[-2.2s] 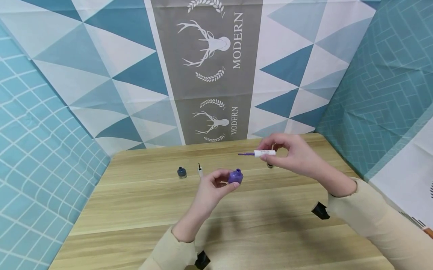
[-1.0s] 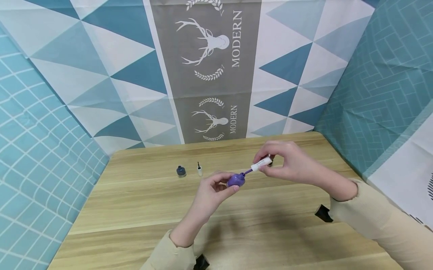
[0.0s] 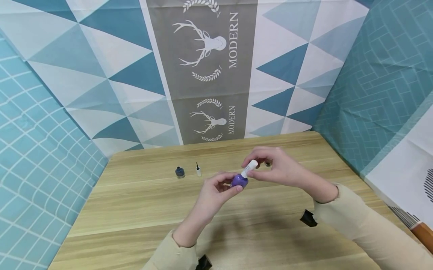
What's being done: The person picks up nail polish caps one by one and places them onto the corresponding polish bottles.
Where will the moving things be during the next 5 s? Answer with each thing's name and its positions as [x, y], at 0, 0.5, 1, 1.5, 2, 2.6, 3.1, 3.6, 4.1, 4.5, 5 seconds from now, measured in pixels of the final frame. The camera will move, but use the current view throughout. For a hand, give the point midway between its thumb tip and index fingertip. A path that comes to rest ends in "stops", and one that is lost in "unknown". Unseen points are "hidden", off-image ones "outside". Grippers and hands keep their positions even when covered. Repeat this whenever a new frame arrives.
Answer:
white cap with purple brush: [250, 168] [245, 166] [243, 164] [242, 163] [241, 164] [241, 166] [240, 165] [239, 167] stops
right hand: [243, 171] [237, 169] [235, 167] [235, 166] [235, 168] [234, 162] [234, 163] [233, 166] [230, 162] [231, 169] [231, 169]

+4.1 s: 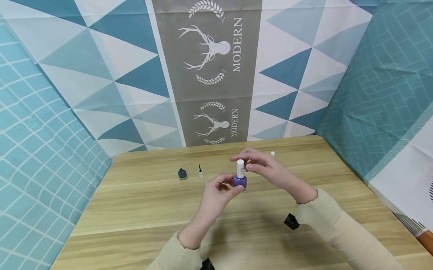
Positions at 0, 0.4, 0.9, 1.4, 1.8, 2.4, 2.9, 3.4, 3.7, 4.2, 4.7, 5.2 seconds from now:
right hand: [233, 164] [234, 171] [234, 171] [230, 169] [233, 171] [235, 173] [232, 167] [235, 171] [234, 171] [237, 173] [233, 170] [236, 175]

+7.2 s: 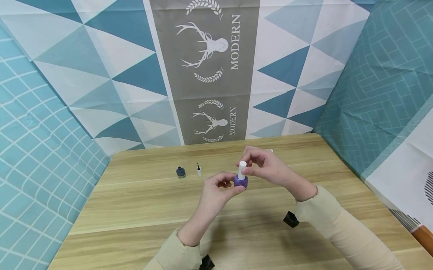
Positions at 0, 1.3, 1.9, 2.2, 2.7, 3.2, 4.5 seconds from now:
purple nail polish bottle: [241, 182] [242, 183] [241, 180] [240, 179] [241, 177] [260, 164] [286, 162]
white cap with purple brush: [242, 170] [242, 171] [241, 168] [240, 167] [242, 166] [263, 154] [290, 153]
left hand: [240, 184] [240, 184] [239, 182] [238, 180] [237, 176] [199, 162] [175, 168]
right hand: [237, 171] [235, 171] [234, 168] [233, 167] [236, 165] [258, 153] [287, 151]

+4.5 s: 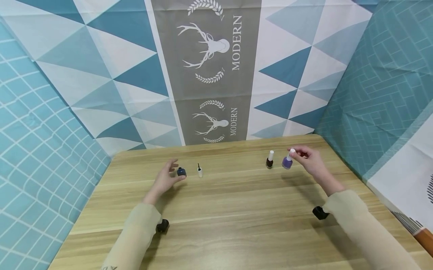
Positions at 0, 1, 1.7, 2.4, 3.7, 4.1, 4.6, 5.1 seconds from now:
white cap with dark blue brush: [200, 172] [200, 172] [200, 172] [200, 172] [200, 172] [199, 171] [199, 171] [209, 170]
right hand: [288, 152] [283, 155] [281, 146] [242, 143] [200, 169] [195, 171] [195, 172] [203, 171]

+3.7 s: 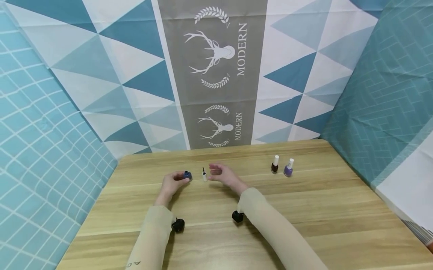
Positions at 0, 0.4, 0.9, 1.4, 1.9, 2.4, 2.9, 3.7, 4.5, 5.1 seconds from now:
dark blue nail polish bottle: [187, 175] [187, 176] [187, 176] [188, 176] [189, 176] [198, 170] [200, 167] [221, 174] [239, 189] [237, 188]
white cap with dark blue brush: [204, 176] [204, 175] [204, 175] [213, 173] [228, 171] [243, 164] [259, 154] [271, 147] [261, 164] [264, 165]
left hand: [183, 177] [183, 177] [182, 177] [183, 177] [183, 176] [193, 171] [197, 168] [218, 174] [237, 191] [236, 189]
right hand: [205, 172] [200, 175] [199, 175] [208, 175] [223, 172] [239, 164] [255, 154] [266, 147] [258, 165] [257, 167]

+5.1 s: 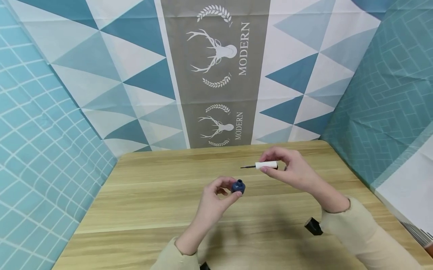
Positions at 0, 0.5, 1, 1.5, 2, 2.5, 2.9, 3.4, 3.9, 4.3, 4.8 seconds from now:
white cap with dark blue brush: [265, 165] [264, 168] [261, 169] [257, 173] [252, 178] [250, 176] [249, 175] stops
right hand: [259, 167] [257, 171] [254, 173] [250, 177] [245, 181] [243, 180] [243, 180] [243, 178] [241, 177] [238, 171] [239, 174]

